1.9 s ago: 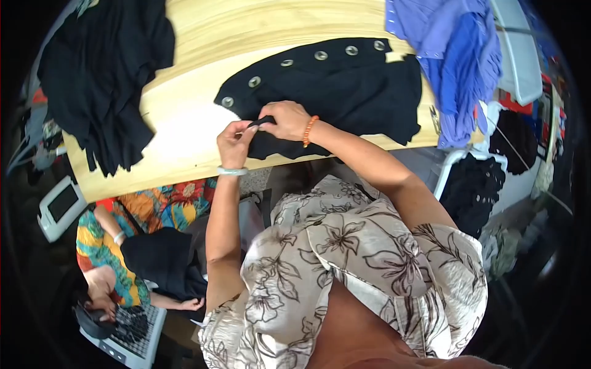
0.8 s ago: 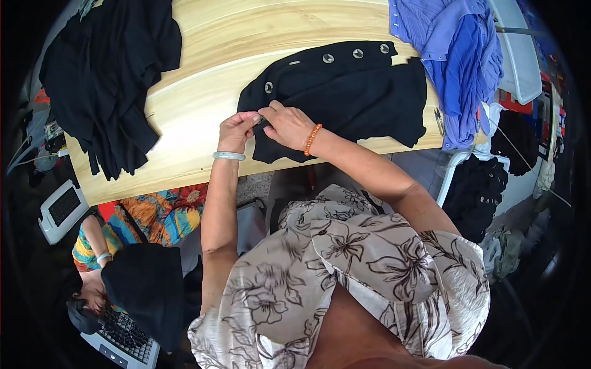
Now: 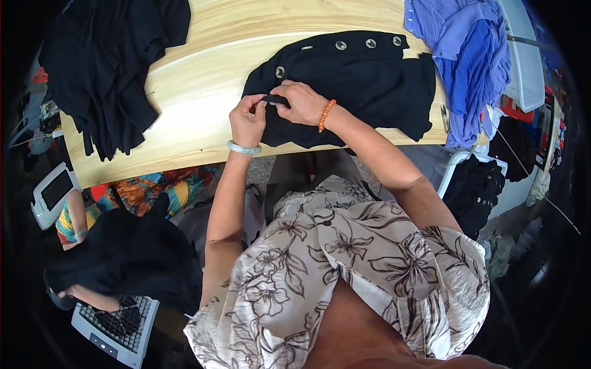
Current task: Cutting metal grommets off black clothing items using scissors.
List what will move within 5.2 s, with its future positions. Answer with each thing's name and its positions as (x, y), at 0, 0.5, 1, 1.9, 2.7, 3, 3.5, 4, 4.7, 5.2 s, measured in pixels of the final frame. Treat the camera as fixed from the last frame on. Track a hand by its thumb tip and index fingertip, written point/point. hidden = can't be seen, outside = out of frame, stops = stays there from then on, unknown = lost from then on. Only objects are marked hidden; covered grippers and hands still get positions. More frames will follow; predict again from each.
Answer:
black cardigan with large round buttons: (349, 85) (348, 85) (351, 86) (358, 85) (355, 91) (353, 87) (349, 92) (360, 92) (353, 90) (351, 94)
left hand: (262, 102)/(264, 96) (259, 103)/(260, 100) (281, 73)/(278, 63) (292, 91)/(293, 90) (287, 105)/(292, 100) (284, 109)/(282, 103) (304, 76)/(305, 66) (312, 82)/(307, 79) (312, 95)/(314, 86) (308, 93)/(310, 88)
right hand: (279, 106)/(275, 96) (281, 107)/(281, 100) (301, 94)/(301, 91) (298, 106)/(301, 91) (311, 105)/(302, 101) (311, 111)/(311, 104) (324, 100)/(325, 97) (325, 101)/(324, 96) (322, 99)/(323, 87) (329, 96)/(322, 91)

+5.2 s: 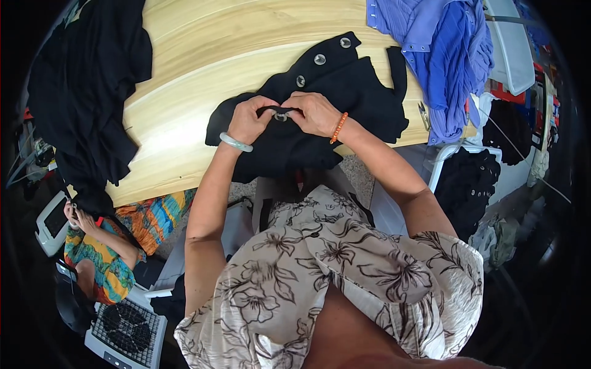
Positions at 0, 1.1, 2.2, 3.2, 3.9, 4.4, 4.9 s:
left hand: (272, 110)/(273, 105) (297, 82)/(299, 83) (293, 85)/(285, 80) (326, 70)/(326, 70) (341, 82)/(343, 79) (338, 81)/(329, 75) (367, 71)/(365, 69)
right hand: (292, 112)/(285, 107) (307, 96)/(311, 82) (335, 88)/(338, 86) (335, 83)/(337, 71) (358, 87)/(348, 76) (361, 87)/(364, 82) (375, 83)/(374, 77)

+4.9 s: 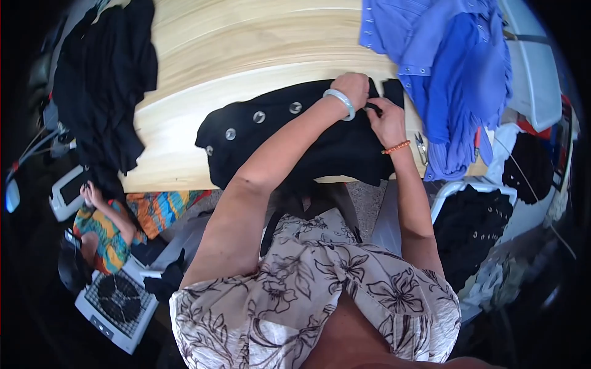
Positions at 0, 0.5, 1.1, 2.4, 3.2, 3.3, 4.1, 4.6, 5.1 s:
black cardigan with large round buttons: (309, 138) (303, 143) (301, 142) (356, 201) (462, 327) (468, 307) hidden hidden hidden
stack of black cardigans: (106, 74) (106, 74) (106, 74) (106, 74) (106, 74) (106, 74) (106, 74) (106, 74) (135, 37)
black cardigan with large round buttons: hidden hidden hidden hidden hidden hidden hidden (97, 61) (129, 34)
left hand: (363, 94)/(361, 92) (370, 106)/(367, 99) (358, 107)/(362, 103) (275, 260)/(311, 246) (412, 231)/(431, 223) (411, 224)/(428, 215) (361, 211)/(367, 190) (197, 117)/(177, 104) (83, 77)/(77, 90)
right hand: (368, 109)/(368, 102) (370, 107)/(370, 93) (377, 115)/(369, 108) (272, 218)/(280, 183) (466, 332)/(471, 333) (481, 326)/(481, 324) (454, 187)/(465, 179) (408, 128)/(413, 105) (235, 47)/(237, 19)

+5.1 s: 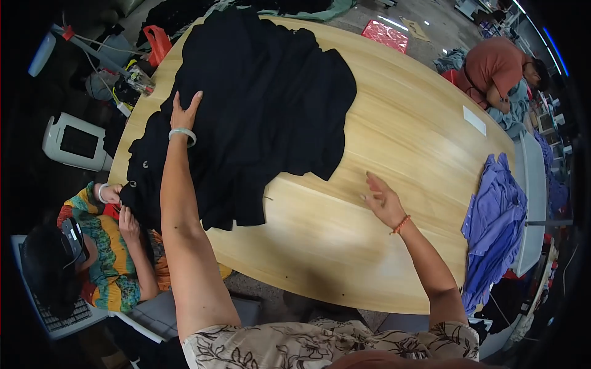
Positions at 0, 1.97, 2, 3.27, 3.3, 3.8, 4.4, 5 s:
stack of black cardigans: (263, 106) (323, 159) (319, 162) (349, 216) stops
black cardigan with large round buttons: (263, 100) (322, 138) (318, 141) (347, 205) (347, 205) (366, 217) (365, 231) (363, 224)
left hand: (196, 95)/(172, 95) (264, 138)/(247, 142) (268, 139)/(250, 144) (343, 269)/(342, 273) (327, 267)/(328, 270) (311, 215)/(288, 194) (319, 265)/(320, 257) (358, 286)/(374, 272)
right hand: (361, 197)/(368, 173) (399, 116)/(396, 104) (399, 116)/(398, 105) (422, 158)/(427, 140) (419, 175)/(423, 153) (448, 202)/(443, 196) (439, 247)/(446, 228) (431, 242)/(432, 233)

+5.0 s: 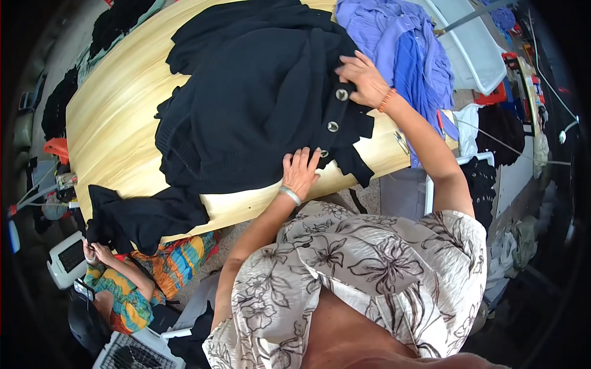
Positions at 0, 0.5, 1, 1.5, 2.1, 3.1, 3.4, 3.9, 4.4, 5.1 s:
black cardigan with large round buttons: (268, 111) (273, 100) (288, 91) (277, 102) (270, 98) (274, 93) (278, 91) (271, 99) (262, 109) (258, 106)
red air blow gun with metal nozzle: (440, 120) (440, 120) (440, 120) (440, 120) (440, 120) (438, 127) (442, 139) (462, 159) (314, 141) (317, 151)
left hand: (317, 174)/(320, 150) (282, 163)/(284, 153) (199, 129)/(205, 117) (205, 131)/(203, 120) (195, 129)/(187, 126) (200, 134)/(193, 132) (205, 134)/(198, 127) (208, 130)/(204, 122) (218, 131)/(212, 124) (250, 115)/(245, 99)
right hand: (355, 88)/(348, 79) (389, 63)/(374, 52) (364, 43)/(354, 27) (403, 155)/(406, 145) (401, 159)/(402, 152) (429, 144)/(430, 151) (436, 151)/(436, 160) (449, 158)/(453, 152) (322, 149)/(322, 138) (316, 163)/(319, 147)

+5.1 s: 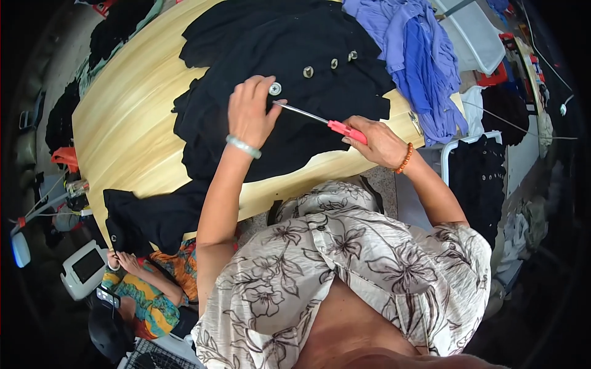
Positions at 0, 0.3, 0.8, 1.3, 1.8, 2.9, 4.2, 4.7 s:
black cardigan with large round buttons: (284, 90) (295, 85) (307, 78) (307, 77) (303, 75) (289, 92) (315, 57) (308, 76)
red air blow gun with metal nozzle: (345, 130) (352, 126) (367, 114) (374, 108) (387, 107) (362, 74) hidden (317, 98)
left hand: (277, 100)/(272, 84) (277, 100)/(275, 94) (297, 82)/(298, 79) (316, 75)/(316, 71) (328, 70)/(328, 64) (269, 106)/(260, 94) (280, 101)/(295, 91) (270, 120)/(265, 103)
right hand: (346, 141)/(346, 126) (357, 136)/(358, 124) (373, 123)/(373, 115) (381, 118)/(380, 110) (392, 115)/(390, 108) (358, 108)/(359, 84) outside (328, 133)/(329, 99)

